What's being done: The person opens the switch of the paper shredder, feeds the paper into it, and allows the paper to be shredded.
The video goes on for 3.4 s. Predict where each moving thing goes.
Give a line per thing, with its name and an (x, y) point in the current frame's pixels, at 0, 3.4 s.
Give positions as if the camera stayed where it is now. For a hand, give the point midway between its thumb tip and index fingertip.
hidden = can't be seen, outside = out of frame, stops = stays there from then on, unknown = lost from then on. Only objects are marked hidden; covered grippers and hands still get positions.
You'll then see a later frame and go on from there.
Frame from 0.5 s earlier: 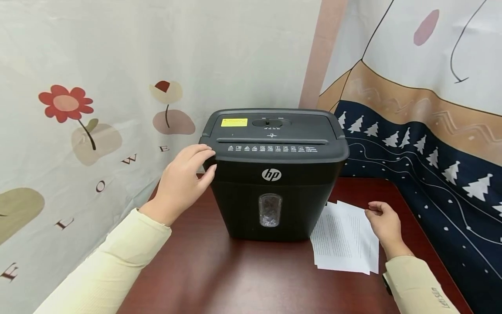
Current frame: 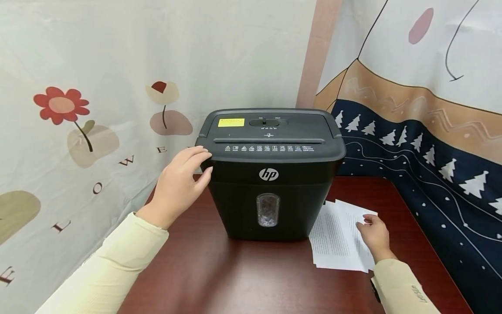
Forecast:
right hand: (357, 222) (356, 233)

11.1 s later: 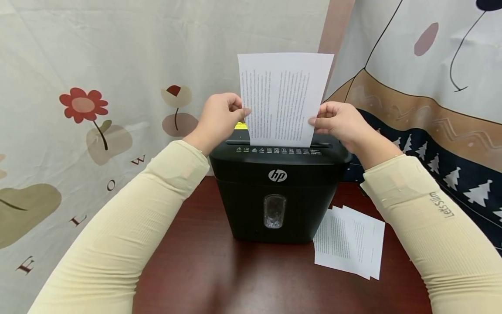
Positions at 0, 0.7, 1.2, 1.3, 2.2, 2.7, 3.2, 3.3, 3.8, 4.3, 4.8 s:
printed white paper sheet: (282, 105) (279, 111) (279, 110) (279, 112) (277, 123) (278, 119) (277, 124) (277, 125) (276, 132) (275, 139) hidden
left hand: (239, 114) (237, 121) (237, 121) (237, 121) (236, 121) (237, 126) (237, 127) (237, 127) (238, 128) (238, 132) (238, 134)
right hand: (301, 120) (298, 127) (299, 128) (299, 128) (299, 129) (297, 133) (300, 133) stops

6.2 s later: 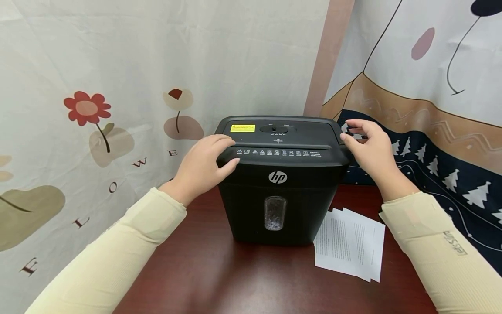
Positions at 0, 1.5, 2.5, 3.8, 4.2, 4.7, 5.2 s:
left hand: (229, 152) (214, 167) stops
right hand: (339, 127) (368, 186) (358, 224) (345, 248) stops

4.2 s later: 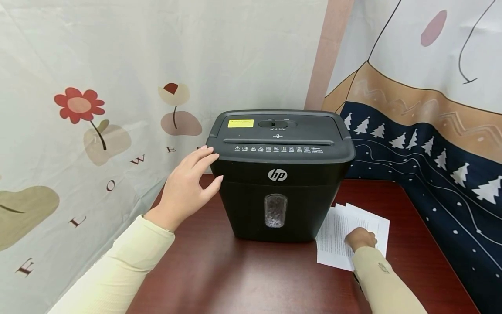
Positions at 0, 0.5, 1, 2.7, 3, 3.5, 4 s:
printed white paper sheet: (340, 239) (340, 239) (340, 239) (339, 236) (343, 233) (348, 232) (354, 229)
right hand: (347, 243) (347, 241) (347, 241) (354, 240) (357, 240) (364, 237) (369, 235)

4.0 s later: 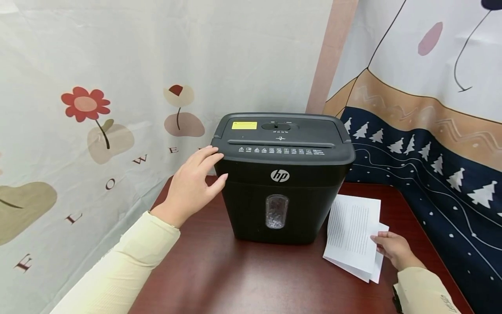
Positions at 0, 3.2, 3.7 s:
left hand: (216, 165) (229, 147) (252, 129)

